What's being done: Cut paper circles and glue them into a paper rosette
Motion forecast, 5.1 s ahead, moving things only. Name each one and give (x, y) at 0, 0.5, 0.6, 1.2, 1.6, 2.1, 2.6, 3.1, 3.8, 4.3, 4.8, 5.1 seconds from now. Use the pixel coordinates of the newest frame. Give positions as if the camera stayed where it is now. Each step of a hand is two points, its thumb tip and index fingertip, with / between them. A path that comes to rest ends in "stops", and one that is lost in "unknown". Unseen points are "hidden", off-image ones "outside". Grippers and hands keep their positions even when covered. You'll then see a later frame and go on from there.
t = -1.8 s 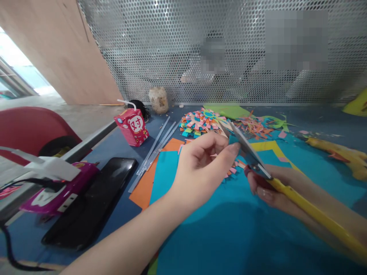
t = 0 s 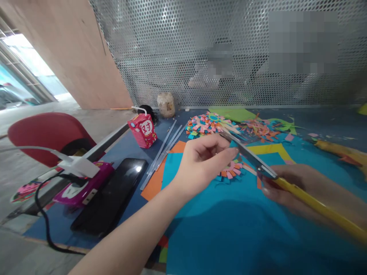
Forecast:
yellow and red handled scissors: (268, 172) (280, 149) (283, 145) (262, 149) (272, 147) (273, 146) (291, 140) (282, 140) (291, 125) (288, 126) (289, 124) (303, 118)
small blue paper circle: (235, 147) (240, 149) (244, 157) (243, 161) (251, 157) (250, 160) (253, 159) (251, 162) hidden hidden hidden hidden
left hand: (242, 149)/(231, 160) (248, 155)/(238, 141) (252, 161)/(241, 144) (246, 170)/(243, 156) (250, 167)/(244, 152) (251, 160)/(240, 149) (260, 160)/(235, 152) (255, 165)/(237, 154) (222, 179)/(229, 168) (249, 185)/(259, 170) (256, 200)/(289, 205) (257, 136)/(266, 131)

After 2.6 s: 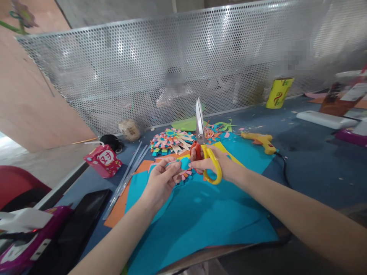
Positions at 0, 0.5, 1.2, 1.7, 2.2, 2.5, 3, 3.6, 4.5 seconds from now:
yellow and red handled scissors: (202, 144) (200, 145) (215, 130) (215, 131) (217, 130) (223, 123) (228, 123) (213, 132) (200, 162)
small blue paper circle: (185, 163) (186, 165) hidden hidden hidden hidden hidden (201, 142) (162, 162)
left hand: (183, 163)/(176, 161) (187, 167)/(179, 162) (176, 185)/(181, 174) (195, 183)/(202, 168) (197, 193)/(218, 188) (196, 143)/(202, 138) (202, 141)/(201, 133) (206, 147)/(201, 141) (161, 161)/(153, 158)
right hand: (190, 166)/(193, 160) (189, 166)/(193, 160) (202, 134)/(200, 139) (205, 135)/(203, 139) (206, 133)/(204, 136) (212, 125)/(211, 128) (216, 125)/(215, 127) (202, 136)/(202, 139) (193, 176)/(198, 174)

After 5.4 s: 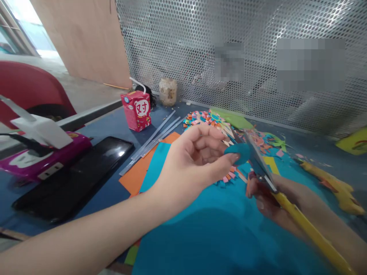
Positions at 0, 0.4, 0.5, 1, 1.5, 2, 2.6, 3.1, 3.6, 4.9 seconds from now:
small blue paper circle: (238, 154) (238, 155) (238, 155) (237, 152) (235, 150) (230, 146) (232, 150) (231, 149) (233, 151) (227, 139)
left hand: (238, 157)/(225, 142) (237, 159)/(227, 145) (237, 158)/(227, 144) (239, 153)/(223, 140) (237, 149)/(222, 139) (231, 142)/(216, 135) (233, 143)/(217, 137) (234, 144)/(218, 138) (237, 147)/(219, 140) (229, 139)/(216, 127)

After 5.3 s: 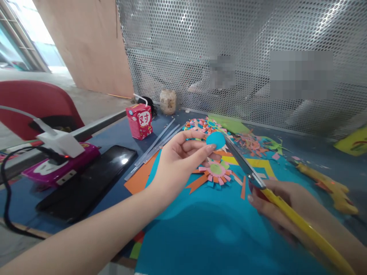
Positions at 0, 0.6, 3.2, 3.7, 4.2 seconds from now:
small blue paper circle: (216, 141) (219, 148) (218, 154) stops
left hand: (215, 145)/(205, 137) (221, 153)/(208, 143) (222, 154)/(209, 149) (221, 154)/(210, 148) (218, 153)/(208, 146)

